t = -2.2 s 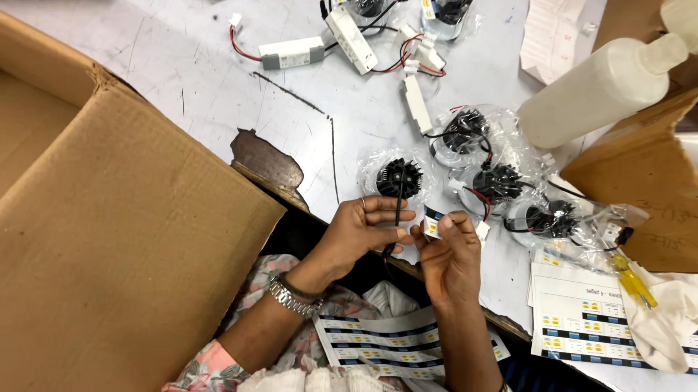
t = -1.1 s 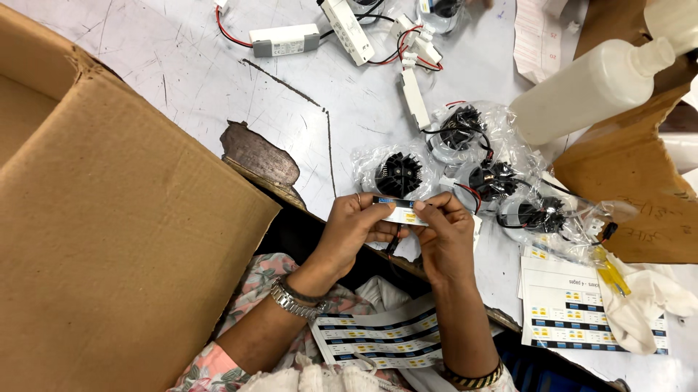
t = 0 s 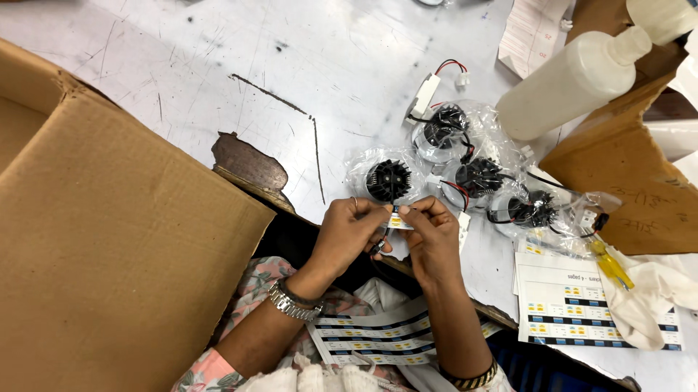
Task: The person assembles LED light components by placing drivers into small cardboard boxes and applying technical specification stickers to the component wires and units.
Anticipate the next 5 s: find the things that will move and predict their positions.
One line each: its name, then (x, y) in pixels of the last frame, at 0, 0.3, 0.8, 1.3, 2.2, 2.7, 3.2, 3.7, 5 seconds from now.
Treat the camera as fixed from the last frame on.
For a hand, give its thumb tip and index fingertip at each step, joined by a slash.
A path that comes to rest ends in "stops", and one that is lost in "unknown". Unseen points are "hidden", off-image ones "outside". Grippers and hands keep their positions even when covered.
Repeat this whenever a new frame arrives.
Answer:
black finned LED light in plastic wrap with wired driver: (387, 181) (394, 180) (398, 179) (400, 177) (386, 46) outside outside stops
black finned LED light in plastic wrap with wired driver: (445, 127) (445, 127) (445, 127) (445, 127) (445, 127) (445, 127) (425, 125) (410, 132) (449, 122)
small specification sticker: (398, 218) (405, 218) (409, 218) (411, 212) (386, 82) (362, 35) outside stops
left hand: (389, 208)/(394, 221) (398, 210)/(400, 221) (401, 212)/(403, 220) (400, 212)/(403, 215) (371, 73)/(369, 73) (376, 18)/outside (416, 137)/(438, 104) (372, 153)/(387, 117) (428, 230)/(422, 224)
right hand: (406, 208)/(414, 211) (414, 210)/(415, 211) (416, 211)/(418, 212) (435, 207)/(432, 197) (415, 239)/(415, 230) (404, 237)/(403, 229) (385, 234)/(381, 229) (420, 221)/(418, 214) (507, 253)/(517, 213)

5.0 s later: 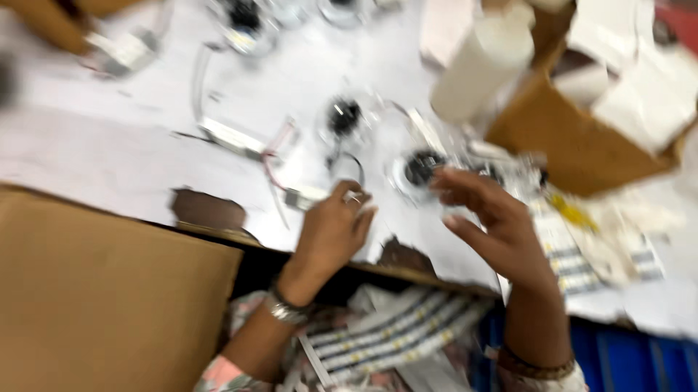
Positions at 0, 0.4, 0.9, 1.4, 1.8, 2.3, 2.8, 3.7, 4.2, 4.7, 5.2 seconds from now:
black finned LED light in plastic wrap with wired driver: (344, 117) (351, 136) (351, 136) (351, 136) (351, 136) (351, 136) (351, 136) (351, 136) (351, 136) (293, 108) (293, 107)
sheet of specification stickers: (393, 331) (408, 312) (428, 331) (520, 362) (594, 319) (511, 267) (485, 213) (563, 275) (482, 259) stops
small specification sticker: hidden hidden hidden hidden hidden hidden hidden hidden (535, 248) (335, 2) (312, 18)
left hand: (376, 220)/(370, 214) (415, 288)/(400, 272) (409, 346)/(418, 309) (413, 379)/(451, 330) (424, 336)/(448, 269) (435, 316)/(440, 256) (439, 302)/(457, 256) (490, 252)/(513, 252) (349, 182)/(342, 180) (315, 143)/(302, 144) (313, 122)/(298, 122)
right hand: (450, 222)/(447, 181) (475, 311)/(473, 290) (484, 341)/(485, 317) (531, 376)/(531, 364) (521, 274)/(566, 252) (436, 295)/(445, 272) (438, 282)/(444, 272) (657, 362)/outside (466, 278)/(553, 257) (319, 129)/(345, 52) (322, 126)/(333, 50)

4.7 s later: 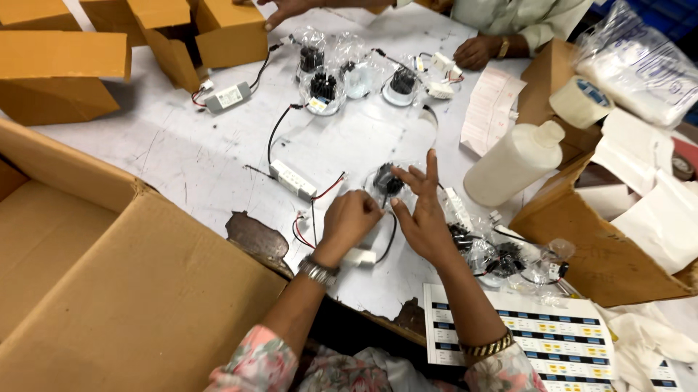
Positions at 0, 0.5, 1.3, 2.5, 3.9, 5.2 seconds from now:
black finned LED light in plastic wrap with wired driver: (388, 180) (387, 179) (385, 196) (387, 211) (378, 214) (380, 249)
small specification sticker: (431, 122) (407, 126) (421, 144) (427, 142) (439, 189) (431, 293)
left hand: (384, 210)/(372, 209) (386, 195)/(373, 192) (364, 184)/(378, 183) (389, 233)/(363, 214) (361, 233)/(356, 187) (395, 299)/(401, 291)
right hand: (394, 200)/(430, 152) (391, 199)/(418, 149) (397, 210)/(418, 169) (400, 196)/(437, 163) (391, 261)/(443, 218) (443, 296)/(445, 296)

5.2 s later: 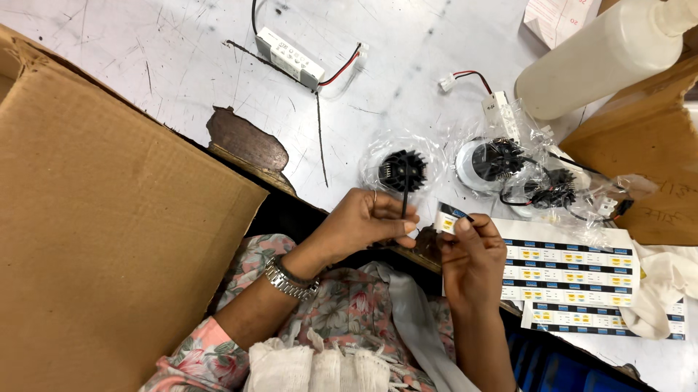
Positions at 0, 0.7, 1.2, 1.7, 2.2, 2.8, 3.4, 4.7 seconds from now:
black finned LED light in plastic wrap with wired driver: (401, 172) (398, 176) (401, 176) (403, 175) (403, 176) (404, 175) (415, 175) (421, 174)
small specification sticker: (450, 219) (424, 215) (417, 228) (413, 225) (408, 223) (406, 221) (419, 221) (425, 222)
left hand: (408, 224)/(415, 213) (402, 231)/(413, 207) (406, 244)/(414, 206) (386, 202)/(412, 206) (392, 206)/(414, 207) (396, 220)/(415, 208) (403, 218)/(405, 220) (423, 216)/(424, 226)
right hand: (464, 223)/(467, 222) (433, 241)/(453, 221) (434, 229)/(443, 230) (429, 224)/(441, 227) (424, 221)/(435, 225) (423, 220)/(435, 224) (428, 220)/(440, 225) (449, 217)/(449, 209)

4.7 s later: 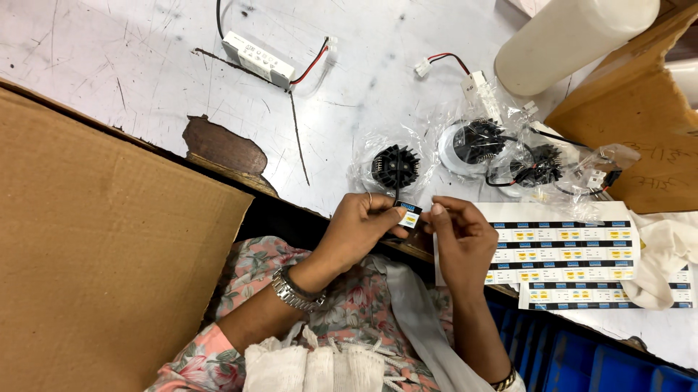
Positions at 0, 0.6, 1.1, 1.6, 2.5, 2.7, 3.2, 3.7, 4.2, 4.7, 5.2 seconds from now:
black finned LED light in plastic wrap with wired driver: (395, 168) (392, 170) (403, 32) outside outside stops
sheet of specification stickers: (540, 243) (540, 243) (540, 243) (540, 243) (519, 261) (504, 267) (504, 265) (472, 271) (462, 269) (461, 253) (403, 276)
small specification sticker: (408, 215) (400, 217) (333, 9) hidden hidden hidden hidden hidden hidden hidden hidden
left hand: (405, 209)/(408, 219) (398, 215)/(400, 216) (357, 46)/(348, 51) unknown
right hand: (432, 208)/(432, 199) (413, 233)/(414, 214) (448, 242)/(446, 230) (478, 290)/(477, 279) (531, 274)/(557, 264) (530, 266)/(584, 252) (555, 272)/(640, 266) (520, 277)/(557, 263) (520, 255)/(535, 245) (528, 287)/(542, 286) (530, 214)/(697, 209)

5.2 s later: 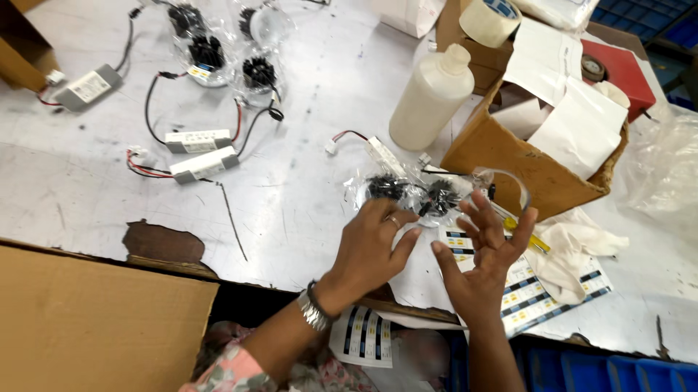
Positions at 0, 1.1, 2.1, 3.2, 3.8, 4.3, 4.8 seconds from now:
black finned LED light in plastic wrap with wired driver: (384, 191) (351, 220) (360, 230) (360, 236) (355, 242) (357, 238) (354, 236)
small specification sticker: (510, 183) (452, 238) (441, 235) (427, 171) (365, 169) (372, 160) (359, 154)
left hand: (419, 234)/(415, 217) (365, 249)/(368, 233) (340, 239)/(350, 202) (369, 276)/(373, 268) (352, 240)/(341, 233) (327, 239)/(322, 239) (332, 250)/(338, 243)
right hand: (437, 245)/(531, 211) (388, 290)/(460, 249) (379, 306)/(450, 260) (383, 249)/(428, 204) (367, 266)/(385, 188) (368, 261)/(393, 189) (370, 254)/(385, 180)

